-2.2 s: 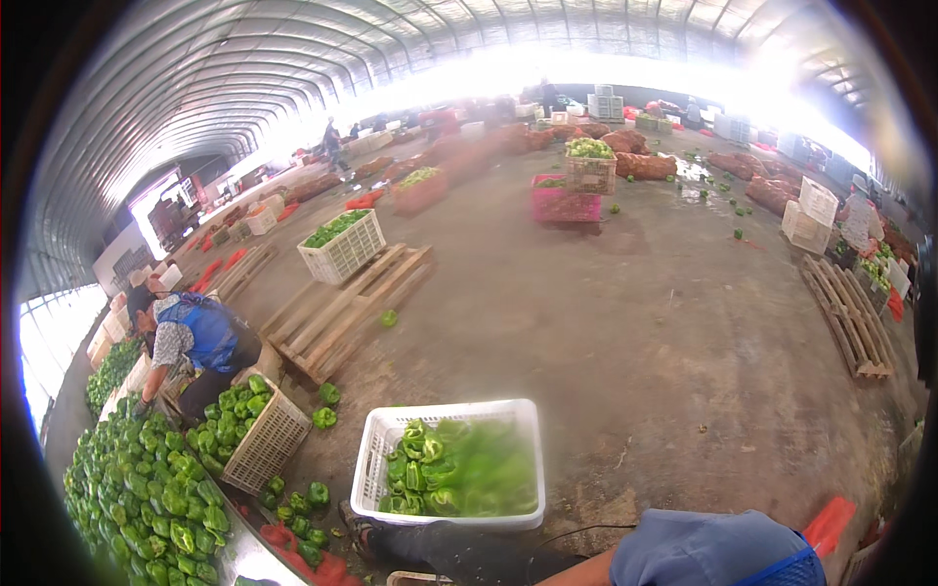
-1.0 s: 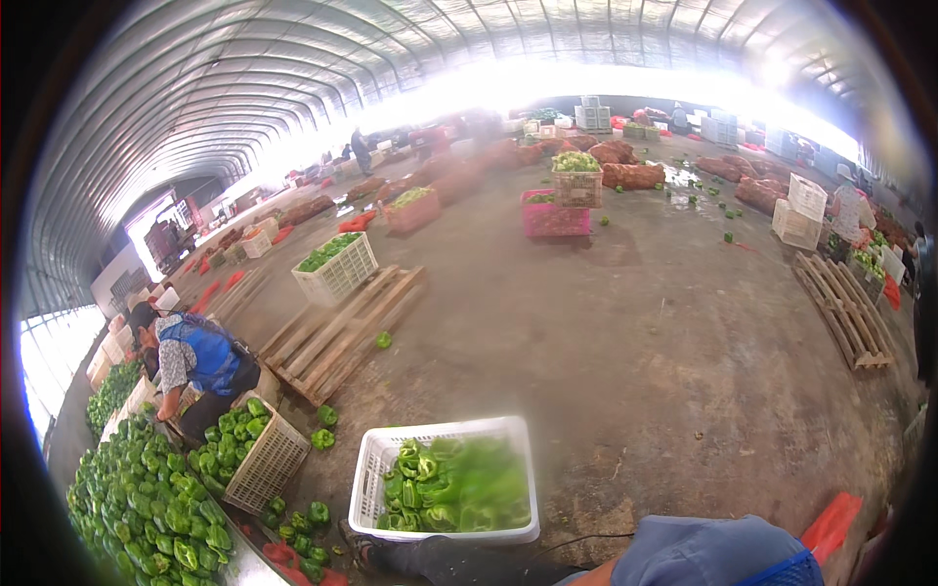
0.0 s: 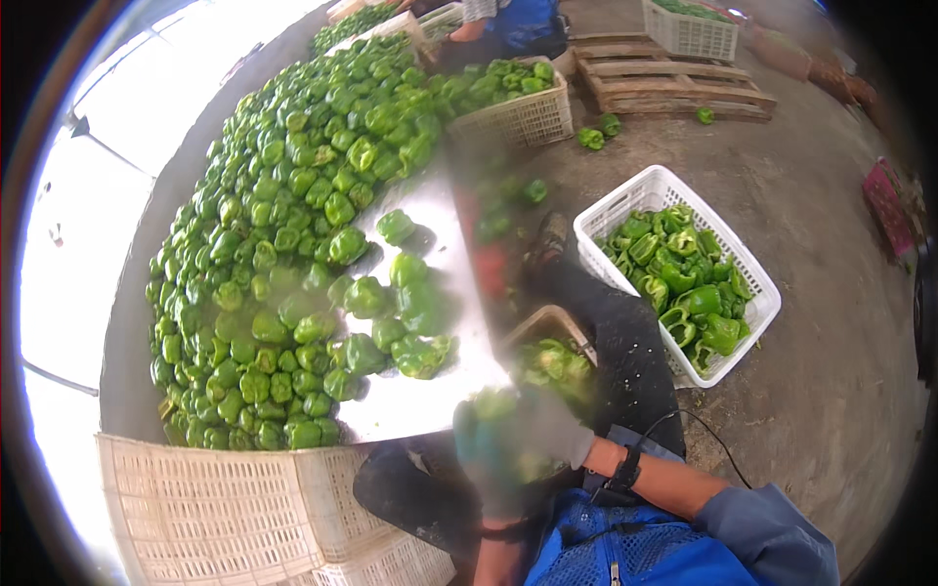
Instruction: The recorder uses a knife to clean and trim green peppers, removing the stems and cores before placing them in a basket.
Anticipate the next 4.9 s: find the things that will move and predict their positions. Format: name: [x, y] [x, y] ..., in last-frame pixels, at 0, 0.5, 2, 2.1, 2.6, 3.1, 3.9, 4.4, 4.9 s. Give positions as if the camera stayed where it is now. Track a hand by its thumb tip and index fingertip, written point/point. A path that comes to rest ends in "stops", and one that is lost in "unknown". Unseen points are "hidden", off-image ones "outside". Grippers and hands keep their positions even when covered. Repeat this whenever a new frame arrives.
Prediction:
curved knife: hidden hidden hidden hidden hidden hidden [446, 419] [491, 403] [502, 396]
green bell pepper: [421, 356] [426, 354] [456, 388] [457, 387] [459, 387] [455, 406] [451, 427] [482, 429] [498, 433]
left hand: [487, 417]/[486, 397] [407, 363]/[390, 357] [460, 400]/[442, 384] [461, 401]/[440, 384] [466, 401]/[444, 385] [440, 399]/[456, 388] [430, 434]/[453, 403] [500, 430]/[488, 402] [482, 425]/[498, 405]
right hand: [506, 418]/[503, 398] [505, 401]/[513, 397] [482, 406]/[465, 373] [490, 406]/[481, 375] [499, 403]/[498, 386] [497, 428]/[496, 414] [467, 445]/[469, 418] [497, 431]/[500, 428] [510, 426]/[518, 422]

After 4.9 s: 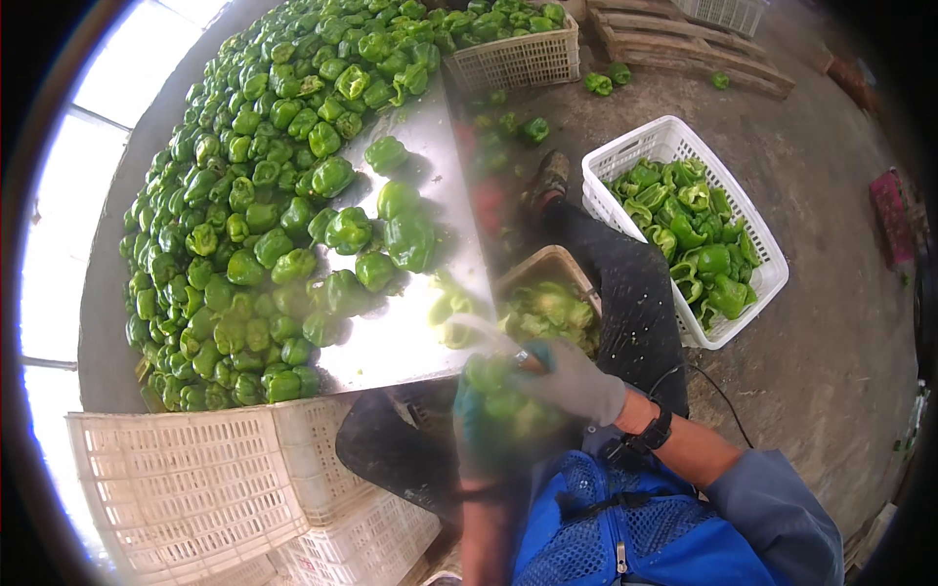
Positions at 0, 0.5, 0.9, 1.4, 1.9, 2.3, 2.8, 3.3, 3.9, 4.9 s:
curved knife: [501, 343] [535, 349] [536, 361] [537, 320] [533, 339] [559, 335] [512, 307] [512, 303] [511, 299] hidden
green bell pepper: [497, 385] [518, 389] [514, 389] [529, 363] [517, 370] [524, 311] [448, 322] [449, 331] [470, 367] [480, 362]
left hand: [479, 375]/[496, 352] [528, 398]/[530, 389] [527, 398]/[523, 388] [540, 390]/[529, 366] [536, 392]/[524, 372] [525, 332]/[519, 299] [452, 339]/[429, 330] [461, 352]/[443, 347] [444, 373]/[442, 351] [487, 366]/[488, 348]
right hand: [510, 376]/[517, 373] [553, 366]/[553, 339] [564, 366]/[563, 347] [542, 358]/[547, 363] [534, 361]/[544, 355] [546, 347]/[541, 346] [509, 326]/[517, 311] [461, 323]/[468, 309] [513, 332]/[520, 325] [490, 366]/[497, 347]

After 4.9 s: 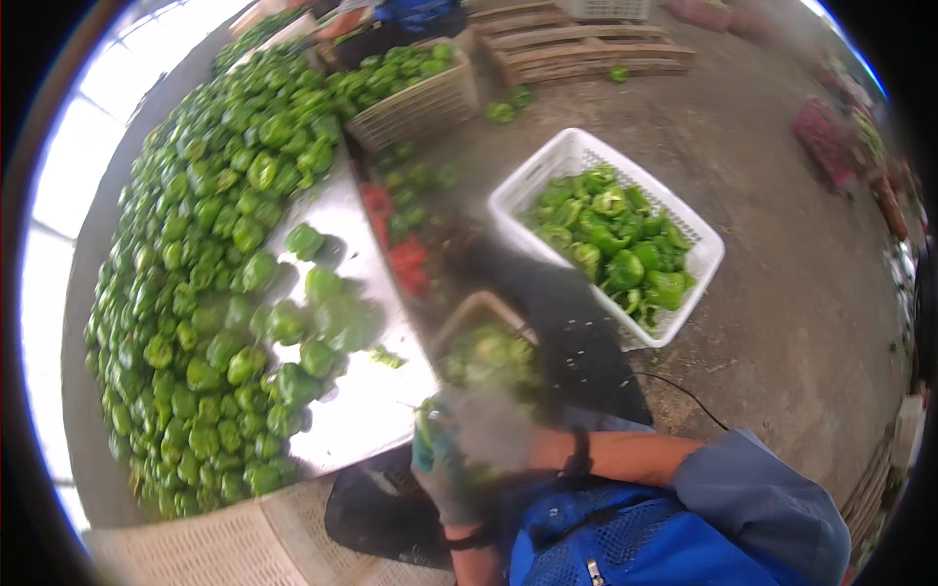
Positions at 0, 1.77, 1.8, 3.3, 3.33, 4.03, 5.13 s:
large green bell pepper: [344, 321] [350, 319] [350, 320] [370, 422] [372, 420] [398, 401] [389, 411]
left hand: [441, 423]/[439, 405] [361, 347]/[335, 289] [364, 346]/[335, 290] [380, 431]/[350, 419] [387, 427]/[358, 414] [409, 406]/[385, 393] [386, 403]/[397, 398]
right hand: [444, 422]/[447, 403] [568, 270]/[579, 258] [555, 279]/[566, 266] [402, 411]/[388, 395] [404, 408]/[391, 391] [430, 412]/[426, 391] [422, 405]/[412, 396]

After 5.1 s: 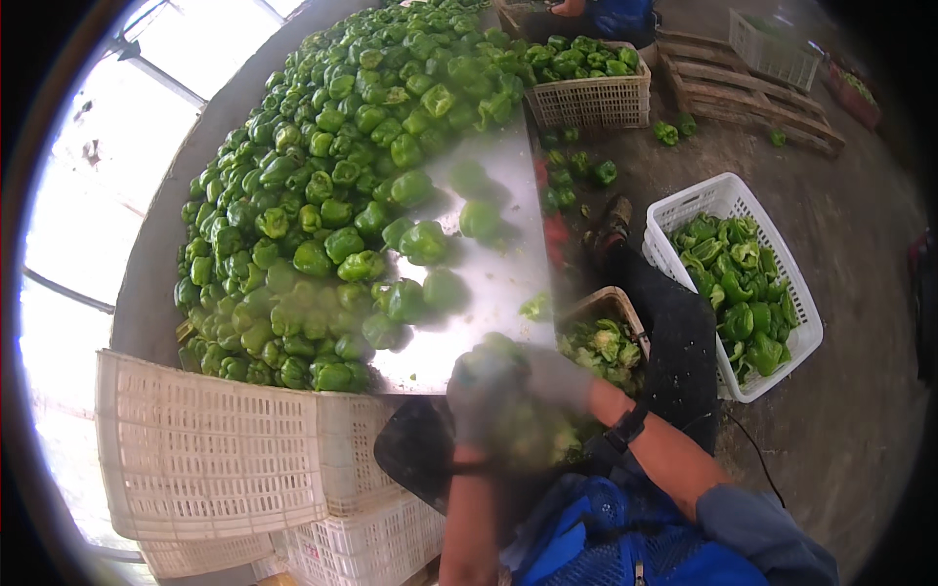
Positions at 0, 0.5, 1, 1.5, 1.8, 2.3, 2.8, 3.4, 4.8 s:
curved knife: hidden hidden [508, 344] [495, 346] [495, 342] [508, 392] [545, 363] [544, 343] hidden
large green bell pepper: [495, 360] [476, 382] [492, 390] [497, 409] [488, 410] [511, 418] [537, 399] [530, 365] [524, 387]
left hand: [493, 352]/[503, 353] [470, 388]/[468, 369] [499, 396]/[492, 371] [497, 414]/[489, 391] [503, 420]/[492, 398] [525, 418]/[522, 393] [527, 407]/[530, 382] [468, 354]/[441, 332] [522, 371]/[526, 354]
right hand: [518, 369]/[511, 358] [502, 351]/[510, 359] [510, 355]/[513, 340] [484, 360]/[508, 337] [487, 361]/[502, 342] [531, 421]/[525, 403] [550, 372]/[548, 376] [543, 367]/[552, 355] [538, 379]/[547, 372]

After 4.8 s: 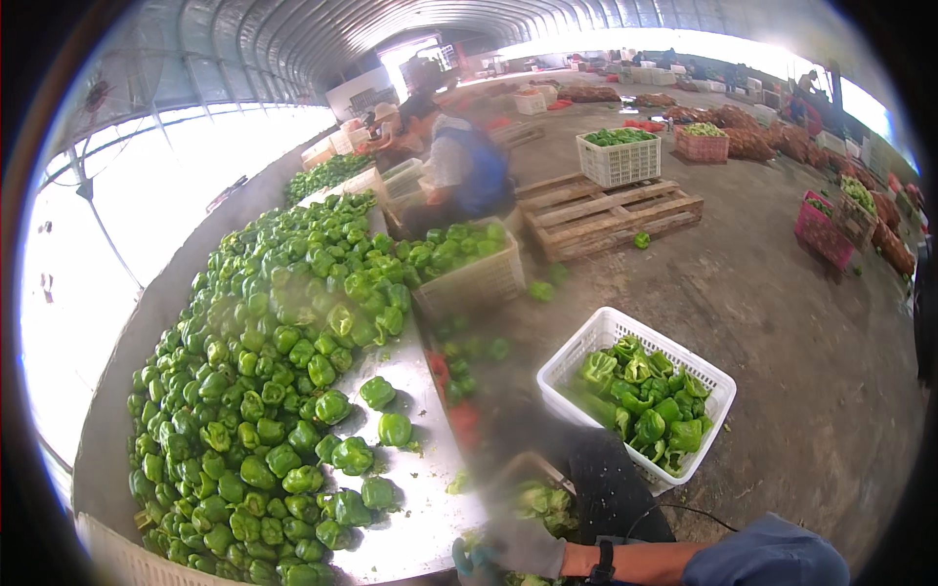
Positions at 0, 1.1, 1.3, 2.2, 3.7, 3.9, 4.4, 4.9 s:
curved knife: hidden [509, 466] [527, 459] [503, 526] [497, 500] [495, 494] [474, 473] [608, 353]
large green bell pepper: [478, 554] [511, 527] [514, 512] [491, 550] [488, 560] [502, 550] [480, 511] [588, 379]
dark green bell pepper: [350, 507] [350, 507] [350, 507] [350, 507] [350, 507] [350, 507] [350, 507] [371, 511]
left hand: [472, 542]/[471, 527] [513, 556]/[487, 529] [513, 566]/[484, 536] [507, 551]/[490, 535] [482, 556]/[453, 544] [510, 559]/[487, 541] [382, 536]/[360, 509] [379, 515]/[353, 497]
right hand: [485, 544]/[491, 537] [516, 504]/[525, 494] [521, 486]/[531, 490] [508, 543]/[522, 530] [502, 519]/[511, 533] [498, 516]/[505, 525] [483, 498]/[485, 485] [603, 372]/[610, 363]

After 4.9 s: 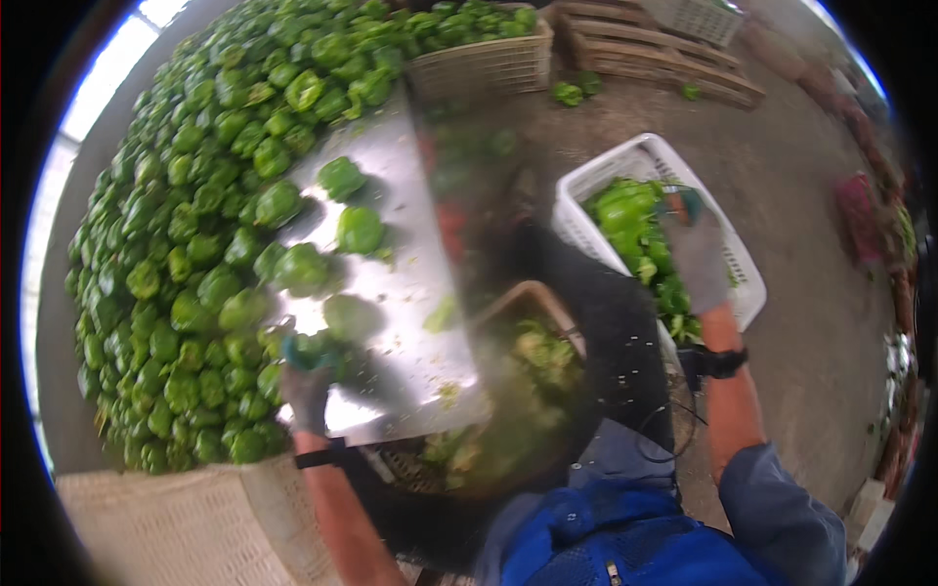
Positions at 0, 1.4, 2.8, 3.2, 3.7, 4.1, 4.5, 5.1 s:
curved knife: [664, 190] hidden hidden hidden hidden [441, 378] [449, 383] [460, 389]
dark green bell pepper: [315, 353] [397, 420] [401, 395] [420, 395] [414, 390] [410, 417] [420, 427] [446, 435]
left hand: [326, 356]/[294, 331] [383, 416]/[384, 399] [393, 413]/[372, 397] [398, 407]/[376, 384] [428, 380]/[386, 364] [420, 409]/[376, 391] [430, 439]/[392, 410] [442, 430]/[444, 407]
right hand: [654, 212]/[660, 203] [434, 422]/[429, 409] [437, 401]/[438, 396] [474, 411]/[475, 407] [496, 418]/[495, 403] [454, 405]/[470, 386] [435, 426]/[451, 413] [455, 421]/[462, 407]

